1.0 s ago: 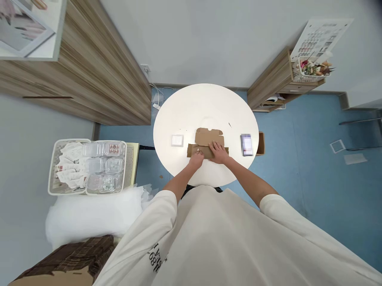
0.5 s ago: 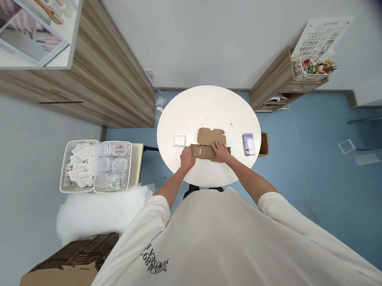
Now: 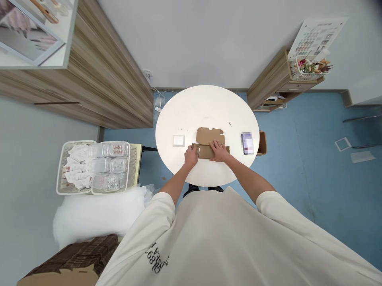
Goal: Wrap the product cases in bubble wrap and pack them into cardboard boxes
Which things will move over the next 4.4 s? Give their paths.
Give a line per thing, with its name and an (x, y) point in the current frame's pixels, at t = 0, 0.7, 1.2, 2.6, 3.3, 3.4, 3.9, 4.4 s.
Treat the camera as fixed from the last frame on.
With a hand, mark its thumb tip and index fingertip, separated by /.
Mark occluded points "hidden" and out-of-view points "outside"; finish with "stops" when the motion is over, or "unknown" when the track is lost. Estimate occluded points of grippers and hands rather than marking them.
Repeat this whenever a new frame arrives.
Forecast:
left hand: (196, 154)/(197, 148) (203, 152)/(201, 149) (200, 152)/(199, 153) (202, 162)/(205, 148) stops
right hand: (210, 160)/(210, 142) (210, 161)/(210, 142) (210, 162)/(210, 143) (224, 157)/(225, 146) (219, 154)/(219, 152) (220, 154)/(220, 155) stops

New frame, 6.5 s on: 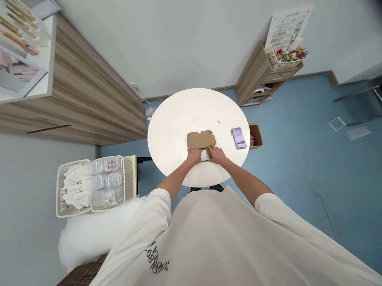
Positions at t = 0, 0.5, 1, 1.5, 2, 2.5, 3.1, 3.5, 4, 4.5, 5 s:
brown cardboard mailer box: (202, 145) (201, 146) (202, 146) (201, 147) (199, 147) (199, 153) (200, 156) (200, 159) (200, 158) (199, 152) (199, 151)
left hand: (200, 155)/(203, 151) (189, 148)/(187, 145) (187, 140)/(189, 142) (187, 138)/(191, 143) (182, 135)/(187, 142) (190, 147)/(190, 148) (191, 153)/(190, 153) (193, 161)/(188, 156) (195, 165)/(190, 159) (193, 157)/(187, 150) (190, 155)/(190, 152)
right hand: (210, 161)/(208, 148) (209, 162)/(208, 147) (211, 140)/(213, 138) (216, 136)/(211, 143) (217, 134)/(211, 141) (212, 141)/(208, 145) (209, 147)/(207, 147) (210, 157)/(211, 150) (210, 160)/(211, 153) (208, 153)/(209, 148) (211, 152)/(209, 146)

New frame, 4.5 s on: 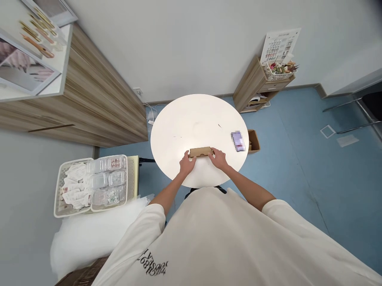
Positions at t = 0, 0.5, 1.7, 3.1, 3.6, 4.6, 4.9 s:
brown cardboard mailer box: (201, 153) (201, 152) (200, 153) (200, 153) (202, 155) (265, 146) (276, 142)
left hand: (195, 158)/(189, 151) (192, 155)/(192, 152) (192, 163)/(191, 150) (194, 168)/(195, 160) (196, 167)/(197, 159) (257, 155)/(258, 149) (269, 152)/(266, 143)
right hand: (209, 154)/(210, 149) (212, 153)/(211, 147) (208, 161)/(210, 149) (209, 163)/(207, 160) (209, 163)/(208, 161) (270, 155)/(270, 150) (278, 154)/(279, 148)

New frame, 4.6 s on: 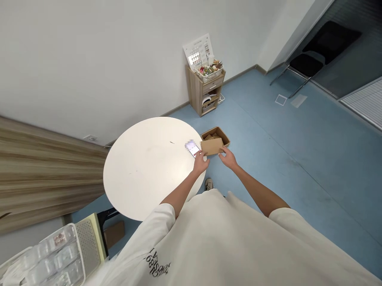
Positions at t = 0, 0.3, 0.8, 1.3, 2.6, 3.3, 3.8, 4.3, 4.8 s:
brown cardboard mailer box: (212, 147) (222, 139) hidden hidden hidden hidden hidden hidden hidden
clear hinged plastic case: hidden hidden hidden hidden hidden (50, 272) (52, 269) (39, 267) (118, 204)
left hand: (208, 160)/(207, 153) (218, 151)/(214, 143) (215, 154)/(213, 147) (197, 164)/(195, 155) (115, 245)/(107, 239) (50, 281)/(43, 276) (46, 277)/(34, 280) (51, 266)/(32, 272) (120, 214)/(112, 205)
right hand: (219, 154)/(219, 148) (228, 148)/(229, 142) (224, 152)/(222, 149) (205, 158)/(202, 154) (122, 227)/(116, 226) (72, 259)/(67, 258) (59, 267)/(56, 265) (47, 259)/(51, 246) (125, 199)/(126, 192)

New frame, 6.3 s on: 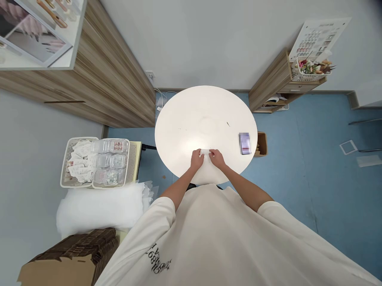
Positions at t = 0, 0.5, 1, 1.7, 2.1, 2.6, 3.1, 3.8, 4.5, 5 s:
left hand: (202, 155)/(201, 150) (201, 151)/(201, 149) (201, 151)/(202, 149) (201, 155)/(201, 150) (201, 159)/(198, 150) (200, 159)/(199, 153) (202, 161)/(200, 155) (183, 160)/(181, 153) (120, 170)/(120, 163) (88, 166)/(89, 161)
right hand: (211, 154)/(209, 151) (209, 151)/(207, 153) (210, 151)/(207, 153) (213, 155)/(208, 153) (212, 149)/(208, 148) (212, 155)/(210, 151) (212, 160)/(209, 156) (200, 154)/(195, 151) (137, 164)/(132, 162) (114, 165)/(110, 163)

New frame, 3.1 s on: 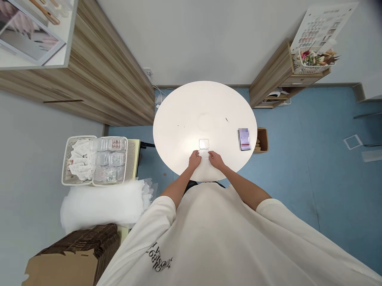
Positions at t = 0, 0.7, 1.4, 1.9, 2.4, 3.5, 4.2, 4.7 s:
white card of press-on nails: hidden hidden hidden hidden (90, 160) (76, 155) (173, 149) (201, 153)
left hand: (200, 158)/(199, 151) (181, 156)/(179, 150) (118, 167)/(118, 160) (87, 164)/(88, 159) (91, 163)/(92, 158) (77, 162)/(72, 159) (169, 152)/(167, 144) (199, 150)/(197, 152)
right hand: (211, 157)/(208, 153) (198, 150)/(193, 148) (134, 161)/(130, 159) (112, 162)/(108, 161) (115, 160)/(111, 159) (115, 160)/(112, 159) (177, 150)/(177, 149) (205, 157)/(202, 155)

